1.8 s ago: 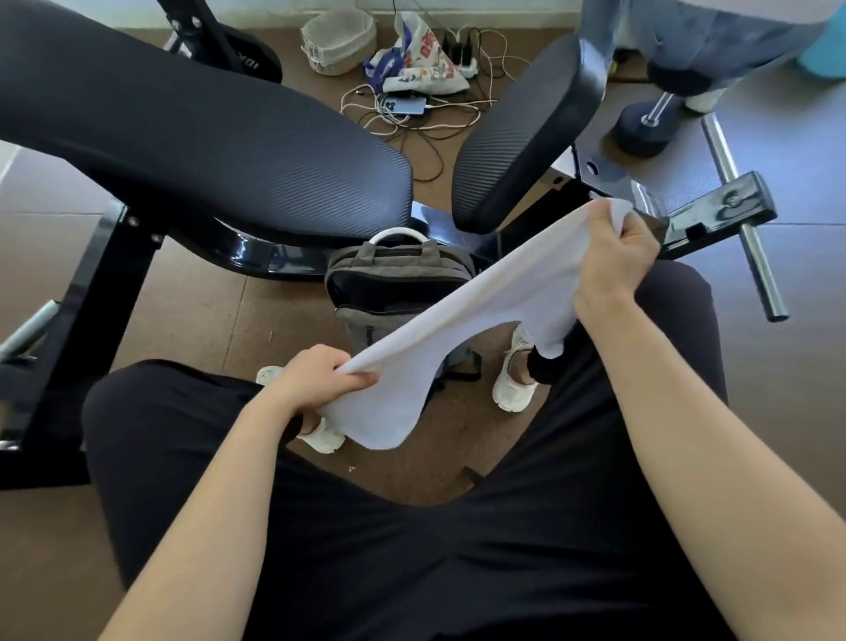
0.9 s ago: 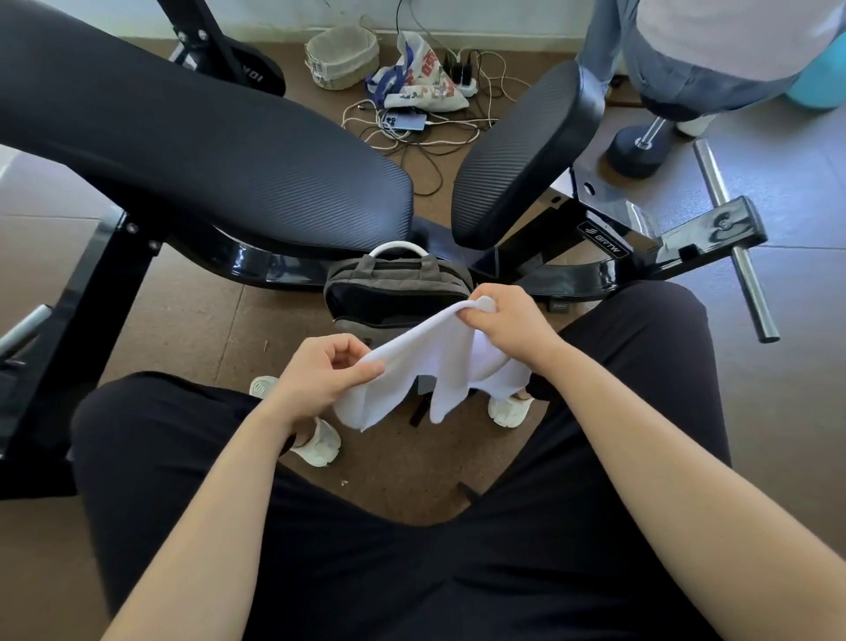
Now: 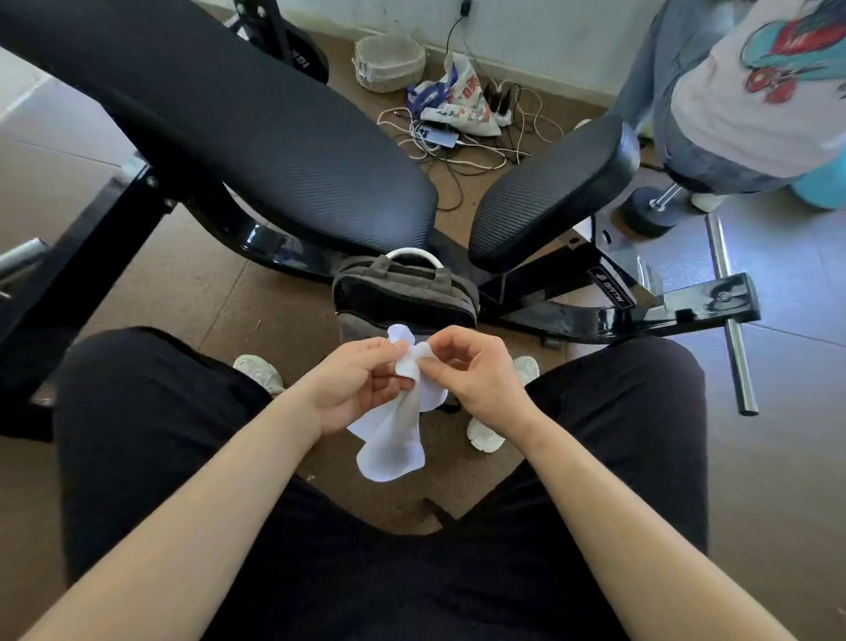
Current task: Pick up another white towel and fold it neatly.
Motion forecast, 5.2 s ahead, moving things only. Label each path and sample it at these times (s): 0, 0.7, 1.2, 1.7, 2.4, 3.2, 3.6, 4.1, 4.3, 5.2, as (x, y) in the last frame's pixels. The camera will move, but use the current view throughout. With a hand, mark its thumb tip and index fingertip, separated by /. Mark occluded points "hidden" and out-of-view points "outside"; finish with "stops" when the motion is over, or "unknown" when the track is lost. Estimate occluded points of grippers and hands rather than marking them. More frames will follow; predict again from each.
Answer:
white towel: (397, 416) (409, 405) (403, 395) (438, 369) (444, 370) (457, 347) (468, 352) (443, 336) (427, 338) (421, 338)
left hand: (408, 344)/(406, 361) (409, 341)/(417, 350) (421, 361)/(421, 333) (414, 351)/(417, 333) (435, 356)/(436, 356) (391, 348)/(409, 337) (382, 373)/(387, 367) (353, 304)/(362, 318) (328, 285)/(341, 300) (333, 284)/(346, 297)
right hand: (421, 361)/(422, 359) (423, 356)/(431, 358) (442, 348)/(430, 327) (455, 331)/(449, 323) (449, 337)/(455, 336) (525, 304)/(520, 303) (551, 295)/(548, 291) (547, 299)/(547, 309) (533, 301)/(534, 311) (517, 307)/(517, 314)

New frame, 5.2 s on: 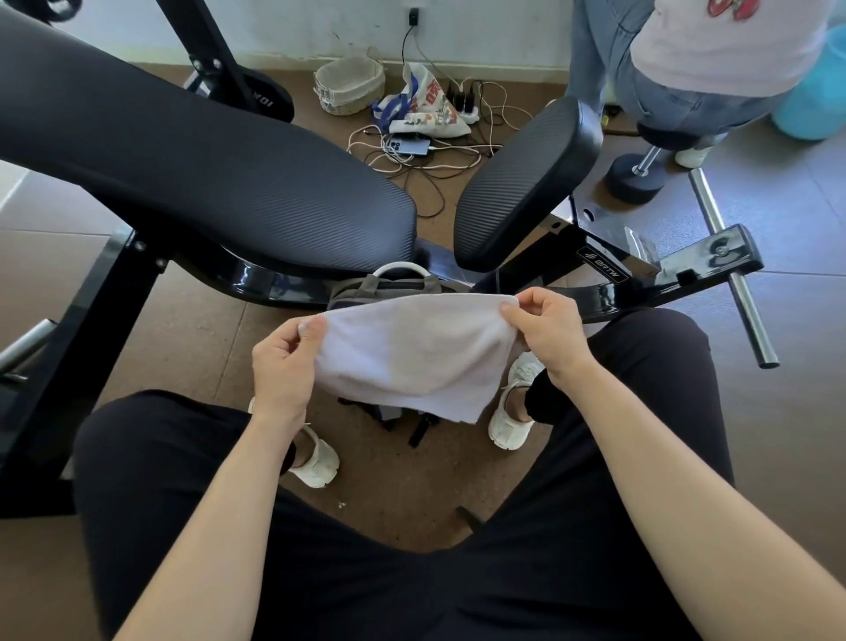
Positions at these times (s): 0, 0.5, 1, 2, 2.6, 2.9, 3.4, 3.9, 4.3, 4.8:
white towel: (414, 354) (420, 382) (411, 367) (363, 325) (311, 316) (368, 329) (407, 389) (424, 379) (401, 373) (415, 363)
left hand: (317, 317)/(332, 327) (408, 355)/(407, 363) (437, 385)/(420, 356) (302, 296)/(306, 282) (302, 305)/(318, 297) (322, 333)/(350, 312) (355, 321)/(383, 321) (414, 366)/(412, 356) (379, 332)/(375, 317) (392, 373)/(373, 313)
right hand: (504, 305)/(504, 313) (426, 351)/(427, 357) (421, 360)/(425, 357) (450, 347)/(450, 340) (443, 409)/(437, 411) (423, 351)/(434, 294) (444, 317)/(418, 325) (487, 284)/(445, 299) (443, 333)/(432, 329) (445, 367)/(440, 304)

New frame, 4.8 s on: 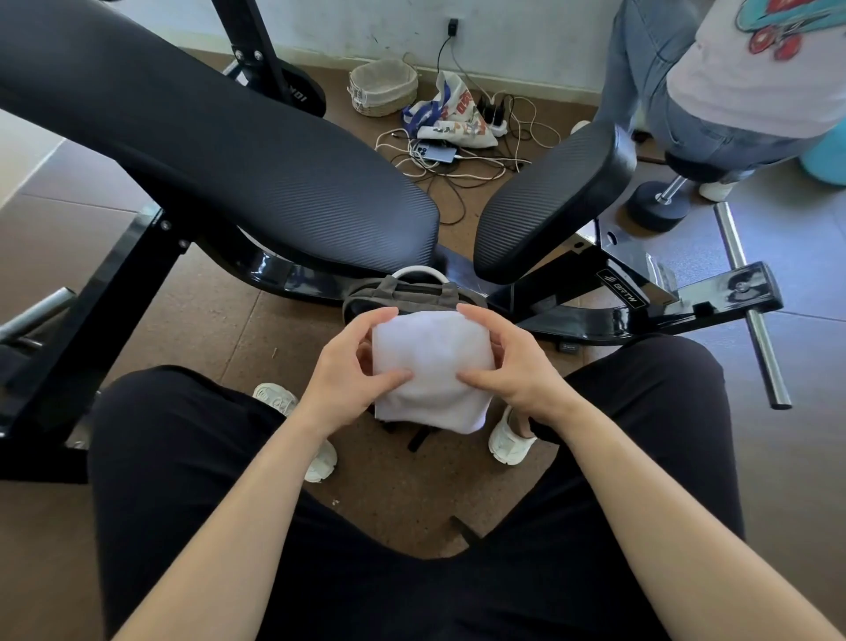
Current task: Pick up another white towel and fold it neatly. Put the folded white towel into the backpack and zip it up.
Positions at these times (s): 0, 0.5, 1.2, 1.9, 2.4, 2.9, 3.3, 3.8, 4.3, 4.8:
white towel: (431, 367) (424, 373) (427, 353) (427, 348) (431, 376) (427, 376) (424, 361) (418, 308) stops
gray backpack: (414, 299) (414, 299) (414, 299) (414, 299) (414, 299) (414, 299) (414, 299) (414, 299) (414, 299) (399, 237)
left hand: (408, 375)/(394, 314) (402, 362)/(393, 342) (415, 360)/(412, 342) (389, 351)/(401, 324) (387, 377)/(399, 375) (431, 392)/(400, 369) (422, 372)/(400, 354) (411, 324)/(398, 307) (418, 345)/(403, 289) (399, 336)/(398, 295)
right hand: (461, 375)/(461, 311) (457, 351)/(461, 339) (446, 366)/(433, 353) (463, 352)/(448, 313) (463, 336)/(467, 363) (446, 390)/(461, 370) (451, 380)/(453, 368) (438, 325)/(438, 319) (455, 348)/(450, 336) (430, 373)/(408, 335)

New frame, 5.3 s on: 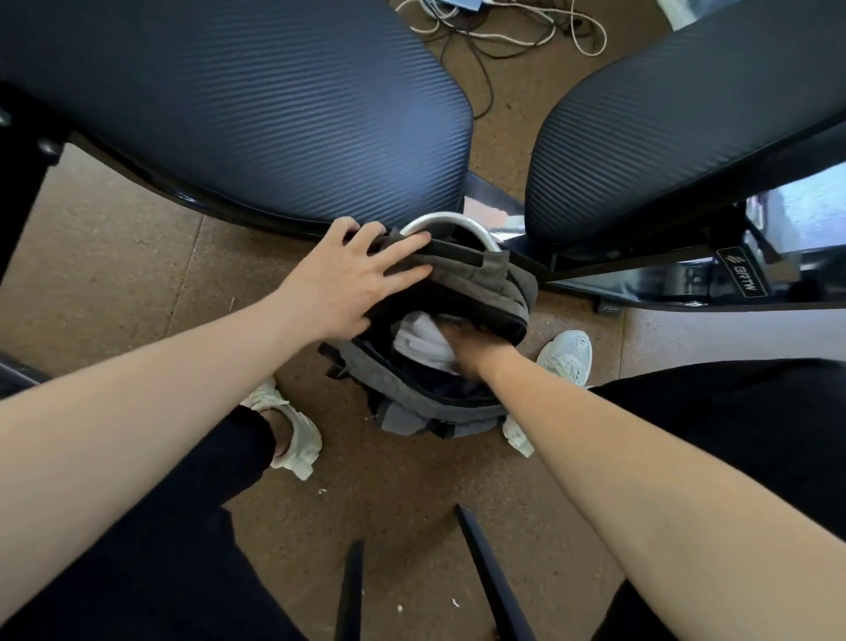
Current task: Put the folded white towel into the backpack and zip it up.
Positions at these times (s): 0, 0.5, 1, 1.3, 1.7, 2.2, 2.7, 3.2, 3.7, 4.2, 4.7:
white towel: (427, 342) (407, 340) (406, 327) (429, 319) (433, 312) (437, 320) (437, 320) (437, 320) hidden hidden hidden
gray backpack: (430, 341) (418, 338) (419, 330) (423, 324) (428, 315) (436, 331) (462, 339) (430, 328) (429, 316) (441, 316) (445, 306)
left hand: (370, 316)/(426, 256) (380, 369)/(426, 256) (380, 366)/(426, 256) (370, 369)/(422, 257) (376, 368)/(424, 253) (407, 324)/(432, 259) (310, 303)/(328, 301) (328, 328)/(342, 331) (333, 316)/(337, 318) (336, 284)/(344, 301) (372, 280)/(364, 297)
right hand: (456, 363)/(435, 318) (434, 384)/(406, 313) (433, 371)/(404, 304) (421, 366)/(386, 340) (421, 378)/(388, 330) (500, 345)/(495, 341) (457, 330)/(475, 275) (441, 352)/(448, 348) (460, 274)/(461, 262) (446, 281)/(454, 281) (368, 299)/(383, 275)

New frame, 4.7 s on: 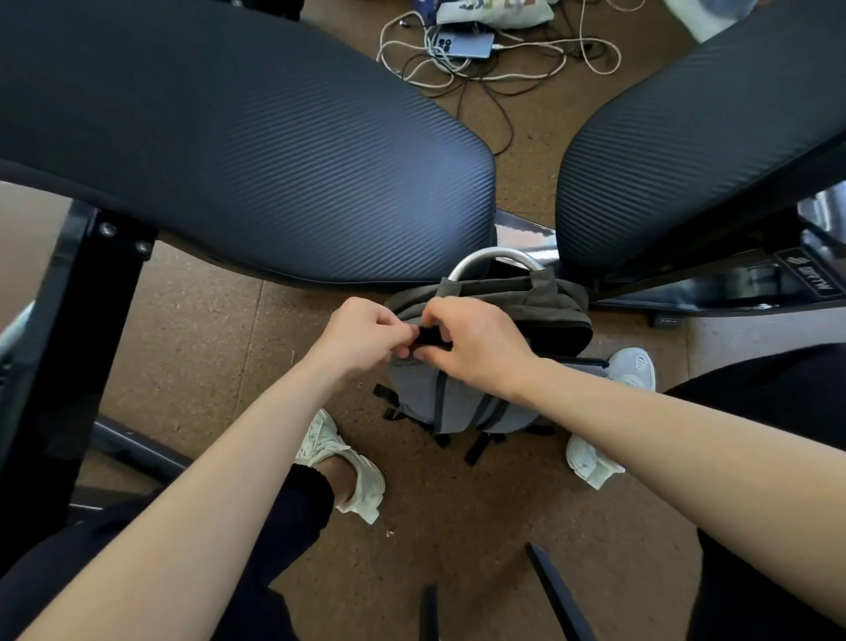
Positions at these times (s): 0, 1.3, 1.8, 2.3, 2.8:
gray backpack: (484, 357) (487, 357) (490, 355) (479, 351) (466, 350)
left hand: (415, 329)/(410, 346) (401, 341)/(395, 333) (543, 363)/(533, 317) (533, 351)/(524, 341) (509, 347)/(505, 336)
right hand: (413, 348)/(425, 324) (594, 328)/(597, 327) (592, 335)/(594, 348) (599, 346)/(600, 359) (570, 364)/(567, 375)

